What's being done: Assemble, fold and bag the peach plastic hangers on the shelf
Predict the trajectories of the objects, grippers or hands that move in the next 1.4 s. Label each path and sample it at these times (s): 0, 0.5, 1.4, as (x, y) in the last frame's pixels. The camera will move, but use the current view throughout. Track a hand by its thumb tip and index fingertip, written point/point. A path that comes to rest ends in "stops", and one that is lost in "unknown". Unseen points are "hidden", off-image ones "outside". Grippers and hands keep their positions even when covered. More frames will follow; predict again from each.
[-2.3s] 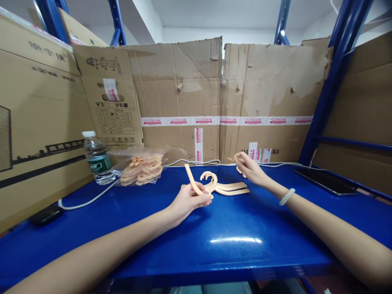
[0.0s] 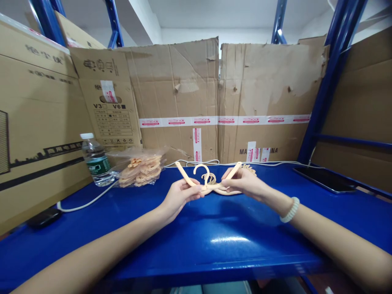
left hand: (204, 187)/(199, 184) (194, 185)/(189, 183) (211, 208)/(208, 187)
right hand: (221, 185)/(223, 182) (240, 186)/(238, 184) (222, 196)/(219, 181)

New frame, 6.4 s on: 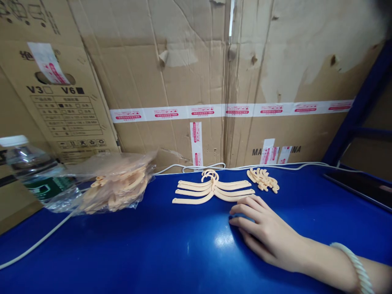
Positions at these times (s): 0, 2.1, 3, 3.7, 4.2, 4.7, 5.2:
peach folding hanger: (213, 193) (213, 193) (211, 185) stops
right hand: (244, 231)/(229, 227) (239, 233)/(229, 194) (233, 207)/(226, 181) (266, 183)/(259, 177) (268, 184)/(260, 179) (264, 182)/(258, 178) (269, 176)/(266, 175)

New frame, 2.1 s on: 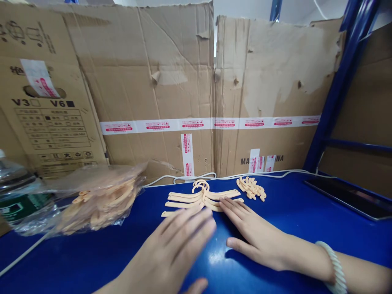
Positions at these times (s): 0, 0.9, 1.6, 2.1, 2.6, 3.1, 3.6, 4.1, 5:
peach folding hanger: (204, 202) (201, 196) (201, 197) (201, 197) (201, 197) (200, 198) (202, 198) (200, 195) (198, 205)
peach hanger extension piece: hidden hidden hidden hidden hidden hidden (289, 198) (258, 179) (247, 189)
right hand: (228, 245)/(218, 205) (223, 218)/(216, 191) (253, 192)/(247, 186) (255, 193)/(248, 189) (251, 191)/(246, 187) (255, 186)/(253, 184) (269, 180)/(263, 181) (247, 198)/(247, 197) (245, 207)/(248, 213)

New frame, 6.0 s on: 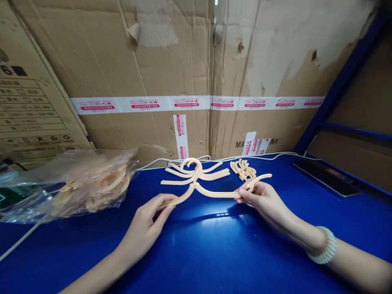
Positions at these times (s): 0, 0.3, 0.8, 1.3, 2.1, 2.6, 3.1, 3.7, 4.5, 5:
peach folding hanger: (194, 185) (191, 183) (195, 209) (193, 197) stops
peach folding hanger: (197, 176) (197, 176) (197, 176) (197, 176) (197, 176) (198, 178) (194, 176) (202, 185) (192, 189) (191, 187)
peach hanger extension piece: (254, 182) (257, 175) (253, 203) (250, 195) (247, 193) stops
left hand: (175, 206)/(179, 201) (168, 205)/(171, 204) (166, 213)/(170, 215) (164, 209)/(171, 210) (162, 206)/(170, 202) (160, 204)/(167, 202) (157, 204)/(166, 202) (167, 208)/(169, 187) (174, 209)/(182, 208) (172, 209)/(181, 204)
right hand: (238, 191)/(240, 193) (250, 175)/(245, 176) (251, 202)/(251, 202) (247, 192)/(247, 196) (247, 184)/(238, 183) (227, 184)/(225, 182) (223, 181)/(223, 181) (237, 193)/(241, 194) (243, 178)/(238, 173) (252, 163)/(249, 164)

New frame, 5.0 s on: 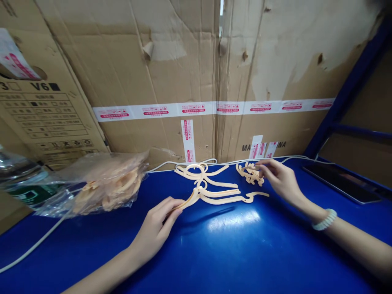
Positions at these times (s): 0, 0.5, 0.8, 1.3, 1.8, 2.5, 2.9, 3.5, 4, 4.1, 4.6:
peach folding hanger: (198, 189) (197, 191) (197, 193) (201, 198) (202, 201) (198, 186) (192, 184) (200, 198) stops
peach hanger extension piece: (259, 170) (255, 181) (257, 174) (250, 178) (250, 181) (257, 176) (255, 178) (256, 195) (250, 199) (251, 198) (256, 195)
left hand: (180, 209)/(189, 205) (179, 209)/(188, 206) (178, 209)/(188, 205) (179, 213)/(189, 208) (179, 214)/(189, 209) (183, 213)/(187, 204) (170, 201)/(173, 201) (174, 214)/(173, 217) (175, 213)/(183, 206) (175, 212)/(183, 206) (174, 210)/(182, 203)
right hand: (259, 166)/(256, 167) (252, 180)/(252, 171) (249, 184)/(245, 176) (246, 189)/(245, 193) (244, 193)/(249, 195) (245, 188)/(249, 189) (260, 177)/(256, 175) (258, 199)/(259, 201) (244, 207)/(240, 202) (245, 207)/(242, 203) (247, 195)/(242, 192)

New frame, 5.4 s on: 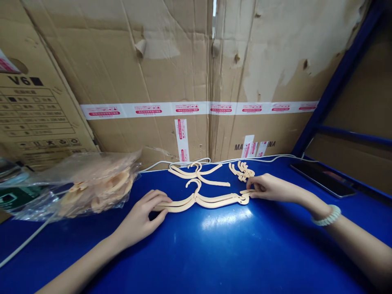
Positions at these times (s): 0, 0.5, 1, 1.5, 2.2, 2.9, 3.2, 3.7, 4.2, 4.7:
peach folding hanger: (198, 175) (198, 175) (198, 175) (198, 175) (198, 175) (197, 175) (206, 169) (200, 164) (194, 195) (194, 193)
left hand: (166, 207)/(173, 204) (160, 199)/(166, 199) (157, 201)/(161, 210) (160, 204)/(167, 205) (159, 208)/(164, 214) (164, 211)/(174, 210) (163, 215)/(175, 214) (164, 207)/(168, 187) (166, 205)/(178, 201) (168, 206)/(177, 202)
right hand: (246, 195)/(250, 193) (246, 181)/(245, 182) (243, 179)/(243, 181) (244, 178)/(242, 180) (243, 176)/(242, 178) (230, 189)/(224, 190) (238, 178)/(233, 182) (249, 179)/(243, 176) (243, 180)/(238, 181) (240, 179)/(233, 179)

